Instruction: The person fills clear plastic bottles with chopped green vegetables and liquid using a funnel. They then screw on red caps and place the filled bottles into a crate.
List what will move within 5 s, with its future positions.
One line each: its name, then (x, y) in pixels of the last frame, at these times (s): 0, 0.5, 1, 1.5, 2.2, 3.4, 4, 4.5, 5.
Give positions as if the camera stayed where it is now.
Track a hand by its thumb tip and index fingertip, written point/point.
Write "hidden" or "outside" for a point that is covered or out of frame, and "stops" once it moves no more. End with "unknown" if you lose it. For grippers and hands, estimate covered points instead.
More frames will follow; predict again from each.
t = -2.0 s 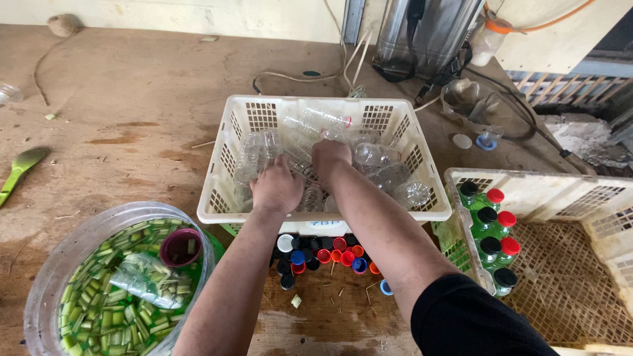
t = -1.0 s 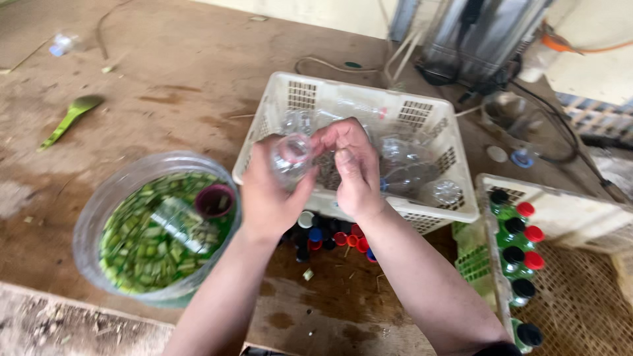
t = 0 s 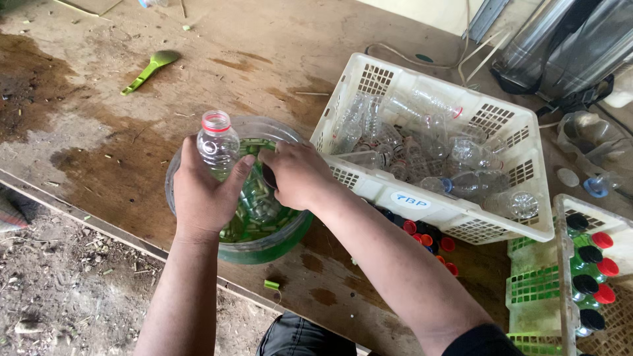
clear plastic bottle with red neck ring: (219, 149) (197, 142) (216, 151) (230, 158) (238, 175) (212, 163) (177, 162) (189, 163) (227, 169)
purple funnel: (269, 174) (273, 145) (282, 155) (282, 151) (249, 132) (200, 111) (124, 118) (150, 112) (218, 121)
clear cut-bottle scoop: (257, 198) (257, 198) (257, 198) (257, 198) (257, 198) (263, 186) (243, 183) (258, 151) (283, 117)
left hand: (250, 157)/(215, 138) (231, 145)/(186, 128) (243, 160)/(204, 126) (263, 171)/(225, 130) (264, 175)/(234, 132) (244, 159)/(203, 130) (206, 147)/(156, 137) (217, 153)/(175, 135) (253, 169)/(215, 119)
right hand: (278, 190)/(265, 156) (260, 175)/(286, 132) (273, 177)/(278, 131) (273, 178)/(271, 125) (228, 171)/(218, 106) (282, 205)/(280, 178) (257, 197)/(252, 180) (266, 139)/(269, 131) (287, 97)/(291, 80)

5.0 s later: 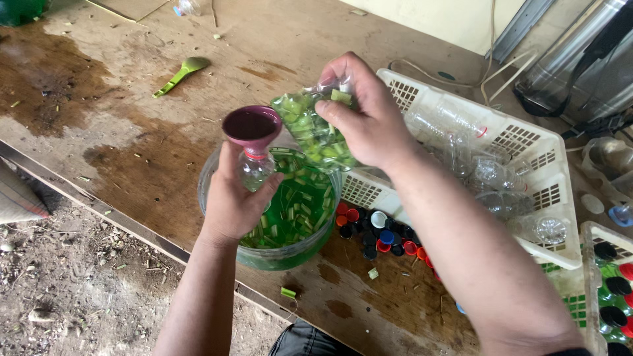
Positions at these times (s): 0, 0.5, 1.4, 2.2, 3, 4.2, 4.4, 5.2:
clear plastic bottle with red neck ring: (256, 173) (259, 174) (257, 177) (258, 176) (253, 173) (268, 178) (273, 179) (274, 180)
purple funnel: (251, 128) (260, 133) (259, 137) (260, 137) (245, 129) (268, 133) (274, 132) (276, 134)
clear cut-bottle scoop: (316, 127) (318, 129) (303, 127) (308, 130) (315, 146) (304, 203) stops
left hand: (280, 175)/(249, 125) (282, 179)/(255, 135) (281, 179)/(254, 136) (282, 179)/(251, 133) (276, 172)/(238, 122) (293, 179)/(266, 127) (298, 183)/(274, 126) (302, 183)/(275, 123)
right hand: (319, 108)/(325, 92) (318, 114)/(319, 92) (294, 111)/(288, 88) (299, 116)/(288, 91) (316, 123)/(320, 107) (284, 167)/(306, 109) (278, 161)/(295, 103) (281, 164)/(298, 110)

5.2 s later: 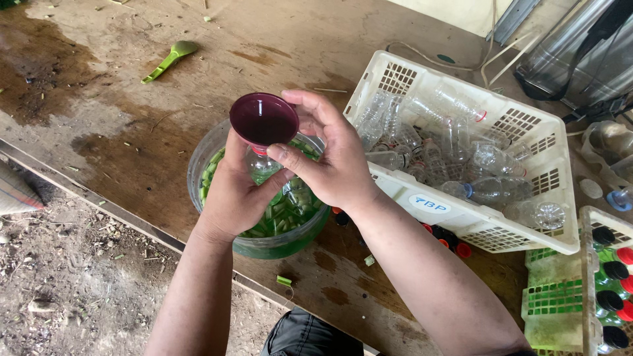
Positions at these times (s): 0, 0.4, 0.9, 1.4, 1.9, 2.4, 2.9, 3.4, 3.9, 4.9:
clear plastic bottle with red neck ring: (264, 169) (245, 163) (247, 164) (246, 163) (232, 155) (246, 162) (252, 166) stops
purple funnel: (264, 121) (232, 117) (236, 118) (236, 118) (210, 111) (243, 116) (251, 122) (255, 123) stops
clear cut-bottle scoop: (298, 193) (281, 163) (284, 181) (281, 177) (286, 162) (306, 95) (288, 98) (287, 104) (284, 107) (275, 112)
left hand: (294, 172)/(264, 108) (271, 166)/(231, 108) (273, 165)/(236, 111) (271, 166)/(235, 110) (255, 152)/(201, 107) (270, 165)/(238, 115) (278, 170)/(242, 111) (278, 171)/(246, 117) stops
right hand: (271, 152)/(287, 94) (271, 170)/(302, 124) (284, 204)/(298, 168) (292, 199)/(296, 161) (278, 168)/(293, 140) (306, 108)/(315, 55) (308, 106)/(298, 69) (311, 108)/(296, 71) (312, 107)/(292, 69) (300, 98)/(281, 76)

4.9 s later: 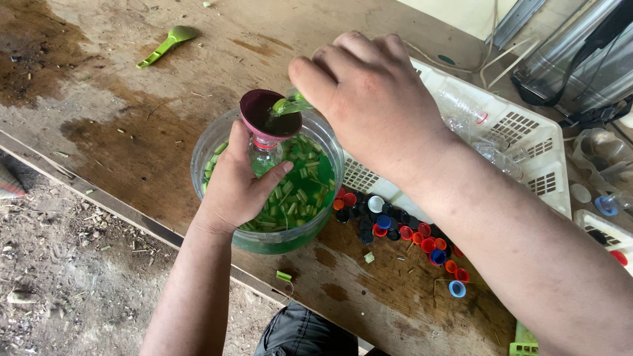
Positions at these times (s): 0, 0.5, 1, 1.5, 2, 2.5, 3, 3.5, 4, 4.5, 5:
purple funnel: (270, 116) (271, 116) (255, 111) (255, 109) (261, 115) (267, 118) (271, 108) (273, 101) (272, 97) (267, 117) (237, 119)
clear cut-bottle scoop: (295, 103) (289, 104) (318, 119) (297, 150) (299, 159) (301, 143) (301, 143) (301, 143) (301, 143) (301, 143) (287, 159)
left hand: (290, 165)/(261, 109) (290, 164)/(261, 110) (283, 159)/(250, 106) (282, 158)/(248, 103) (285, 164)/(258, 111) (290, 174)/(264, 109) (297, 172)/(261, 105) (297, 174)/(258, 105) (299, 178)/(267, 113) (297, 179)/(271, 119) (282, 163)/(243, 111)
right hand: (319, 90)/(302, 67) (317, 94)/(307, 79) (316, 127)/(332, 81) (296, 168)/(309, 133) (293, 165)/(304, 125) (270, 148)/(291, 87) (275, 140)/(292, 95) (276, 141)/(297, 87) (276, 141)/(298, 87) (268, 150)/(279, 105) (274, 164)/(298, 111)

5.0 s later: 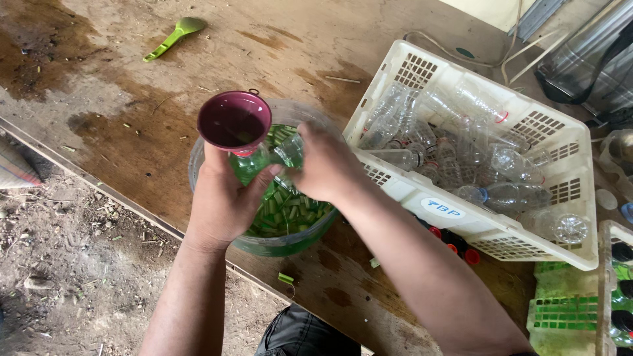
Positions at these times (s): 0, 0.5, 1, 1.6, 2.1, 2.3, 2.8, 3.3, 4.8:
clear plastic bottle with red neck ring: (250, 167) (247, 163) (245, 158) (207, 149) (239, 156) (252, 162) (259, 167) stops
purple funnel: (234, 122) (233, 115) (229, 109) (163, 103) (228, 106) (250, 114) (260, 122) (262, 122) (255, 119)
clear cut-bottle scoop: (290, 161) (287, 160) (283, 165) (274, 154) (320, 105) (318, 100) (302, 108) (294, 111) (299, 149)
left hand: (282, 169)/(240, 114) (275, 164)/(234, 106) (272, 159)/(233, 102) (232, 134)/(161, 104) (265, 155)/(224, 98) (275, 166)/(243, 104) (283, 175)/(255, 107) (284, 177)/(254, 107) (282, 170)/(249, 110)
right hand: (276, 166)/(303, 112) (286, 189)/(304, 154) (290, 197)/(307, 171) (276, 182)/(289, 142) (312, 121)/(330, 84) (322, 118)/(337, 58) (322, 121)/(320, 74) (323, 116)/(315, 79) (296, 156)/(312, 120)

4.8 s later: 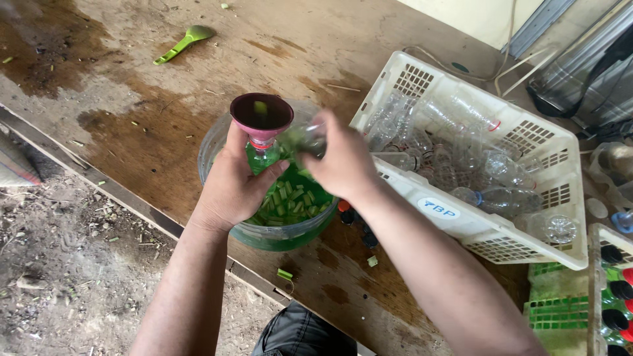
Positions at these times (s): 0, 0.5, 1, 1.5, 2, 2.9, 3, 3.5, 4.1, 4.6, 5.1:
clear plastic bottle with red neck ring: (262, 159) (264, 160) (267, 163) (274, 165) (276, 163) (276, 163) (276, 163) (275, 162) (274, 160) (268, 154) (294, 137)
purple funnel: (261, 115) (260, 115) (263, 118) (275, 113) (272, 102) (268, 99) (269, 98) (272, 101) (311, 113) (311, 136) (311, 136)
clear cut-bottle scoop: (302, 141) (295, 152) (311, 175) stops
left hand: (285, 164)/(256, 106) (285, 164)/(262, 108) (290, 169)/(265, 111) (298, 172)/(275, 105) (298, 171)/(273, 101) (298, 173)/(272, 103) (298, 172)/(272, 102) (298, 172)/(272, 105) (296, 170)/(275, 129) (290, 162)/(269, 127) (309, 151)/(292, 107)
right hand: (298, 153)/(314, 119) (295, 183)/(310, 138) (307, 128)/(317, 104) (276, 136)/(284, 118) (279, 131)/(294, 122) (277, 132)/(291, 122) (277, 131)/(292, 120) (281, 133)/(295, 121) (306, 131)/(319, 130) (340, 162)/(348, 153) (477, 237)/(486, 229)

